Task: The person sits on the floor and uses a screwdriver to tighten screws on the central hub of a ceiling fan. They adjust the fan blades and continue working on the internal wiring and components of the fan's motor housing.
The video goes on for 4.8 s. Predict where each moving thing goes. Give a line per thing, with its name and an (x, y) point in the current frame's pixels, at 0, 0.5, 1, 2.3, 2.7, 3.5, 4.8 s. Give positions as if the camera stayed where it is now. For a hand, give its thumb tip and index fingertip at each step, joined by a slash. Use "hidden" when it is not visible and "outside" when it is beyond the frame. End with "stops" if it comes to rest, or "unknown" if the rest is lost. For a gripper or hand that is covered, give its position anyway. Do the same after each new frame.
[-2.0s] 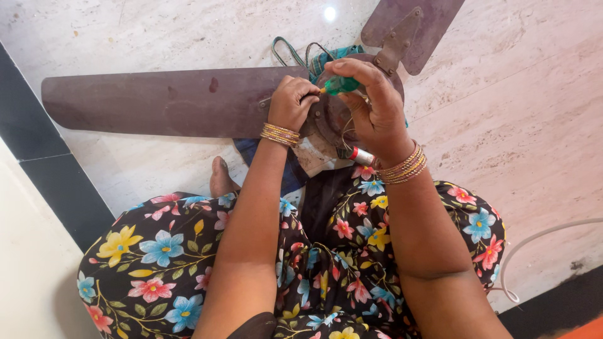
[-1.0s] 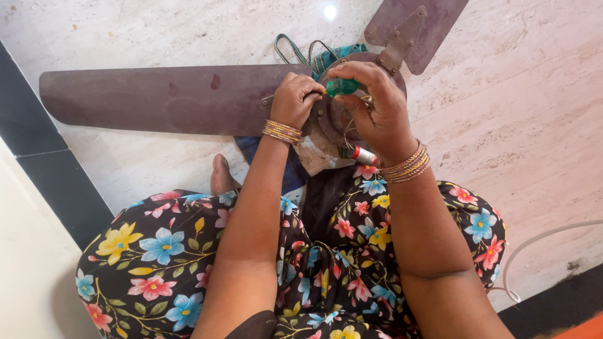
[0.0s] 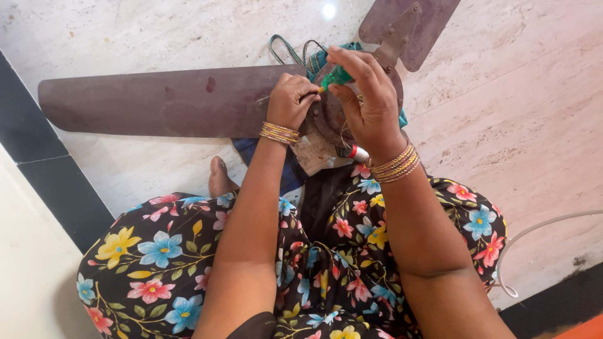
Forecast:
green-handled screwdriver: (335, 79) (349, 79) (332, 84) (341, 81) (347, 80) stops
left hand: (319, 97)/(317, 90) (322, 103)/(318, 84) (322, 91)/(323, 79) (326, 92)/(330, 79) (328, 93)/(330, 80) (330, 94)/(332, 81) (331, 95)/(334, 84)
right hand: (327, 83)/(333, 50) (330, 87)/(364, 60) (330, 91)/(333, 64) (325, 88)/(350, 57) (329, 85)/(358, 55) (336, 84)/(367, 60) (343, 83)/(371, 54)

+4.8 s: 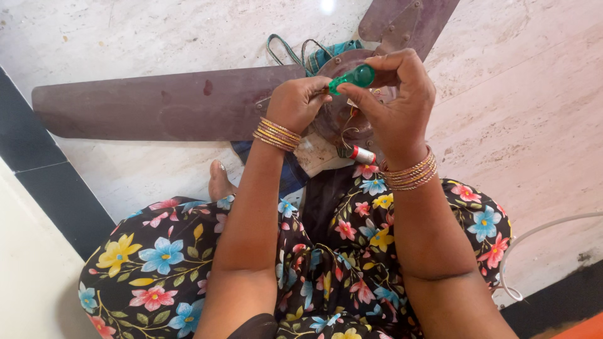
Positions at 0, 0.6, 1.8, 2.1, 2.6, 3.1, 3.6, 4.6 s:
green-handled screwdriver: (350, 80) (343, 82) (338, 80) (339, 79) (342, 80) (340, 84) (342, 84) (336, 92)
right hand: (340, 85)/(368, 56) (340, 95)/(351, 59) (337, 98)/(351, 51) (322, 86)/(349, 57) (325, 89)/(352, 61) (320, 90)/(341, 64) (325, 91)/(343, 66) (328, 105)/(327, 79)

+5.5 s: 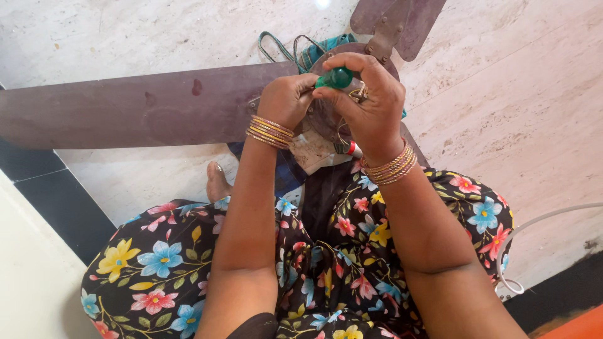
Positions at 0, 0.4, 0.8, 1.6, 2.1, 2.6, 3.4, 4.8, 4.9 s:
green-handled screwdriver: (334, 79) (334, 80) (331, 80) (333, 75) (329, 79) (326, 75) (345, 99) (359, 98) (361, 95)
brown ceiling fan: (352, 91) (352, 90) (349, 92) (346, 92) (345, 91) (348, 92) (359, 108) (358, 128) (357, 128)
left hand: (319, 92)/(322, 84) (321, 91)/(321, 85) (319, 91)/(321, 85) (320, 89)/(319, 84) (319, 90)/(319, 84) (318, 91)/(320, 77) (318, 125)/(314, 118) (249, 156)/(235, 138) (248, 155)/(234, 138)
right hand: (315, 87)/(332, 63) (323, 89)/(328, 66) (318, 97)/(326, 56) (321, 100)/(332, 52) (316, 88)/(326, 65) (311, 84)/(325, 55) (336, 94)/(356, 71) (358, 91)/(375, 74) (361, 88)/(379, 69)

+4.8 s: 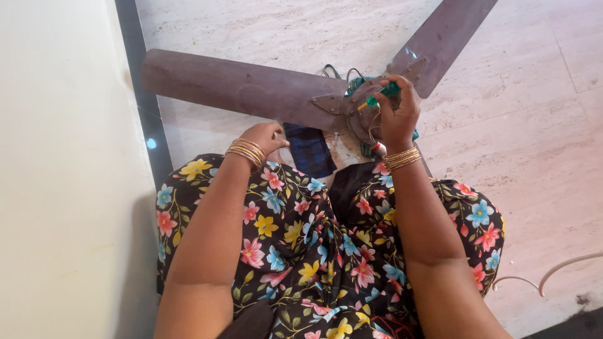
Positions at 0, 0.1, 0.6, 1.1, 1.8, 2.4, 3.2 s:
green-handled screwdriver: (378, 97) (379, 97) (367, 96) (370, 98) (367, 103) (369, 99) (364, 103)
left hand: (287, 144)/(280, 132) (287, 144)/(279, 133) (289, 141)/(282, 130) (290, 141)/(282, 130) (294, 136)/(286, 124) (295, 134)/(287, 121) (297, 133)/(290, 116)
right hand: (378, 93)/(390, 79) (380, 93)/(393, 79) (365, 92)/(377, 78) (377, 92)/(377, 67) (372, 103)/(373, 87) (377, 96)/(374, 87) (371, 102)/(373, 100)

